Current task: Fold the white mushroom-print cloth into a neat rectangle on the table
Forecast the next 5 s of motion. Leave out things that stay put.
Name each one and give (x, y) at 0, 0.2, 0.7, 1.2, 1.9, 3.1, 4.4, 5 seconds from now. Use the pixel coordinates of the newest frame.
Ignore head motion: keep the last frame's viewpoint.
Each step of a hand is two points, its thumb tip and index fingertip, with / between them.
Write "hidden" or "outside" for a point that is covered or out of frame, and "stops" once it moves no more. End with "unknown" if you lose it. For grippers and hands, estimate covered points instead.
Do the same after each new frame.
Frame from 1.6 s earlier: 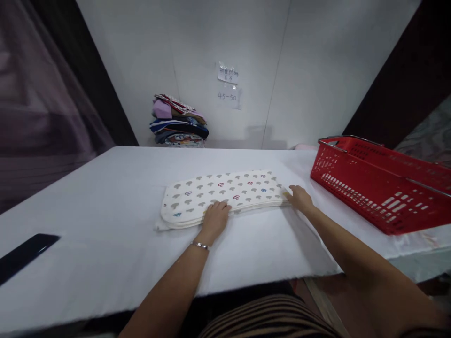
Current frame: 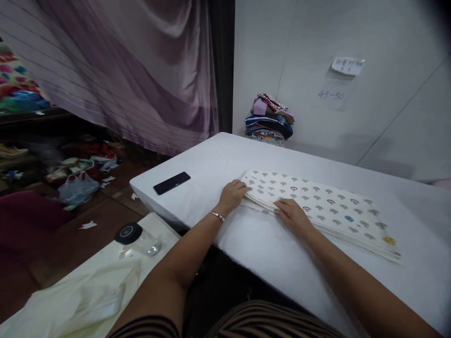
white mushroom-print cloth: (314, 204) (313, 202) (313, 203) (312, 203) (312, 202) (311, 202) (295, 197) (293, 195)
left hand: (242, 193)/(249, 192) (239, 196)/(246, 196) (247, 199)/(249, 199) (246, 200)/(249, 199) (247, 198)/(247, 200) (246, 202)/(247, 204) (252, 196)/(248, 201) (252, 200)/(252, 199)
right hand: (276, 210)/(271, 206) (276, 213)/(270, 209) (267, 206)/(264, 206) (268, 206)/(267, 208) (269, 204)/(267, 208) (269, 208)/(267, 210) (365, 233)/(358, 229) (383, 237)/(392, 252)

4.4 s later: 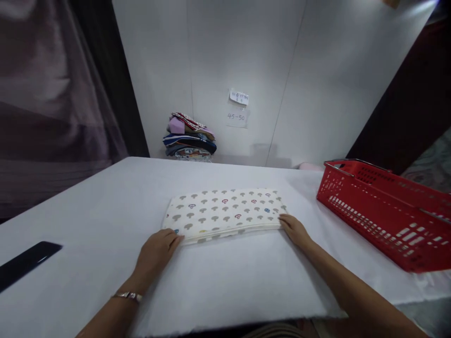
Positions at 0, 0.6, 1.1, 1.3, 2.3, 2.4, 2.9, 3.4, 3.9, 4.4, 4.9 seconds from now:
left hand: (180, 236)/(177, 243) (183, 239)/(183, 236) (184, 238)/(184, 237) (182, 239)/(183, 237) (185, 241)/(184, 239) (185, 242)/(184, 239) (199, 219)/(194, 208) (183, 197)/(173, 194) (190, 195)/(184, 196) (208, 205)/(205, 195) (207, 204)/(205, 194)
right hand: (279, 219)/(275, 218) (288, 216)/(294, 224) (289, 214)/(295, 220) (288, 219)/(297, 225) (291, 219)/(297, 224) (291, 220)/(297, 225) (267, 212)/(266, 204) (273, 216)/(268, 211) (269, 213)/(268, 204) (249, 203)/(249, 192) (230, 198)/(229, 190)

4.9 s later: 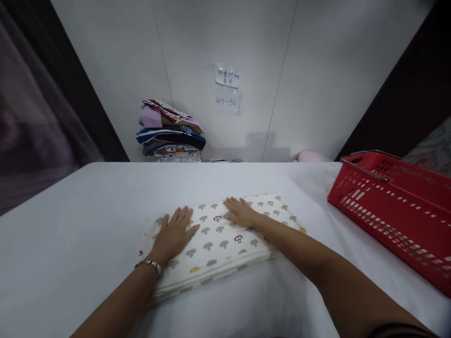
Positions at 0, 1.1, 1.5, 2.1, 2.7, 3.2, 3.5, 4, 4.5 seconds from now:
white mushroom-print cloth: (225, 238) (225, 238) (225, 238) (241, 247) (238, 247) (237, 246) (237, 244) (224, 240) (224, 238)
left hand: (196, 226)/(193, 211) (194, 231)/(191, 215) (173, 247)/(175, 236) (162, 295)/(168, 289) (159, 302)/(166, 295) (168, 303)/(174, 292) (165, 298)/(170, 295) (188, 292)/(195, 282) (189, 291)/(192, 275)
right hand: (225, 217)/(224, 202) (273, 217)/(269, 204) (280, 233)/(275, 221) (223, 274)/(217, 274) (213, 276)/(211, 275) (213, 286)/(208, 282) (214, 283)/(205, 280) (229, 278)/(218, 274) (317, 238)/(310, 236)

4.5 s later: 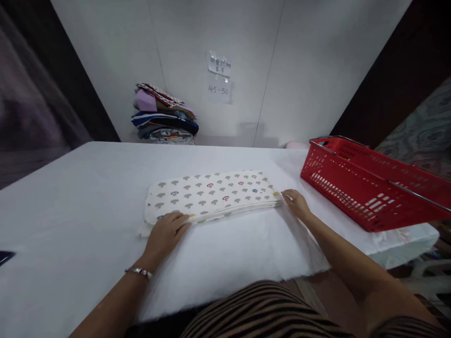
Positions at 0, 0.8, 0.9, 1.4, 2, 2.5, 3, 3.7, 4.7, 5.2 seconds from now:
left hand: (188, 223)/(190, 217) (188, 225)/(190, 219) (188, 226)/(190, 218) (187, 225)/(191, 220) (217, 213)/(216, 217) (216, 218)/(217, 220) (214, 218)/(215, 222) (198, 206)/(192, 196) (187, 189)/(179, 181) (199, 186)/(191, 178)
right hand: (283, 196)/(279, 196) (276, 199)/(284, 204) (276, 199)/(283, 203) (278, 197)/(282, 202) (240, 206)/(235, 206) (243, 210)/(241, 213) (220, 220)/(215, 206) (221, 187)/(223, 178) unknown

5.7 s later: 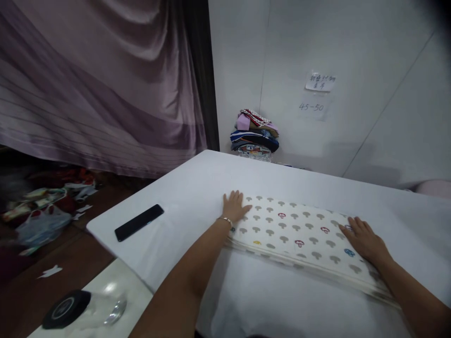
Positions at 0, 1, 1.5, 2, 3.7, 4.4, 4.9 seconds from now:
white mushroom-print cloth: (295, 233) (295, 233) (303, 243) (304, 244) (340, 243) (343, 240) (341, 239)
left hand: (254, 205)/(246, 193) (249, 205)/(242, 194) (229, 206)/(228, 210) (232, 222)/(225, 220) (373, 250)/(364, 239) (346, 268)/(338, 245) (343, 266)/(336, 250)

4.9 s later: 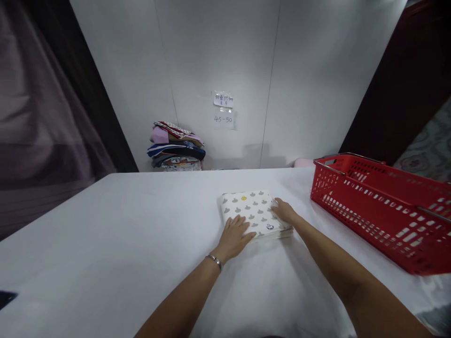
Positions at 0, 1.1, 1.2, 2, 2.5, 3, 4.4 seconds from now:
white mushroom-print cloth: (255, 214) (252, 218) (252, 218) (253, 216) (226, 234) (222, 228) (220, 235)
left hand: (253, 232)/(251, 223) (246, 210)/(241, 201) (245, 210)/(240, 201) (236, 225)/(226, 216) (193, 216)/(185, 211) (197, 217)/(189, 205) (188, 278)/(198, 263)

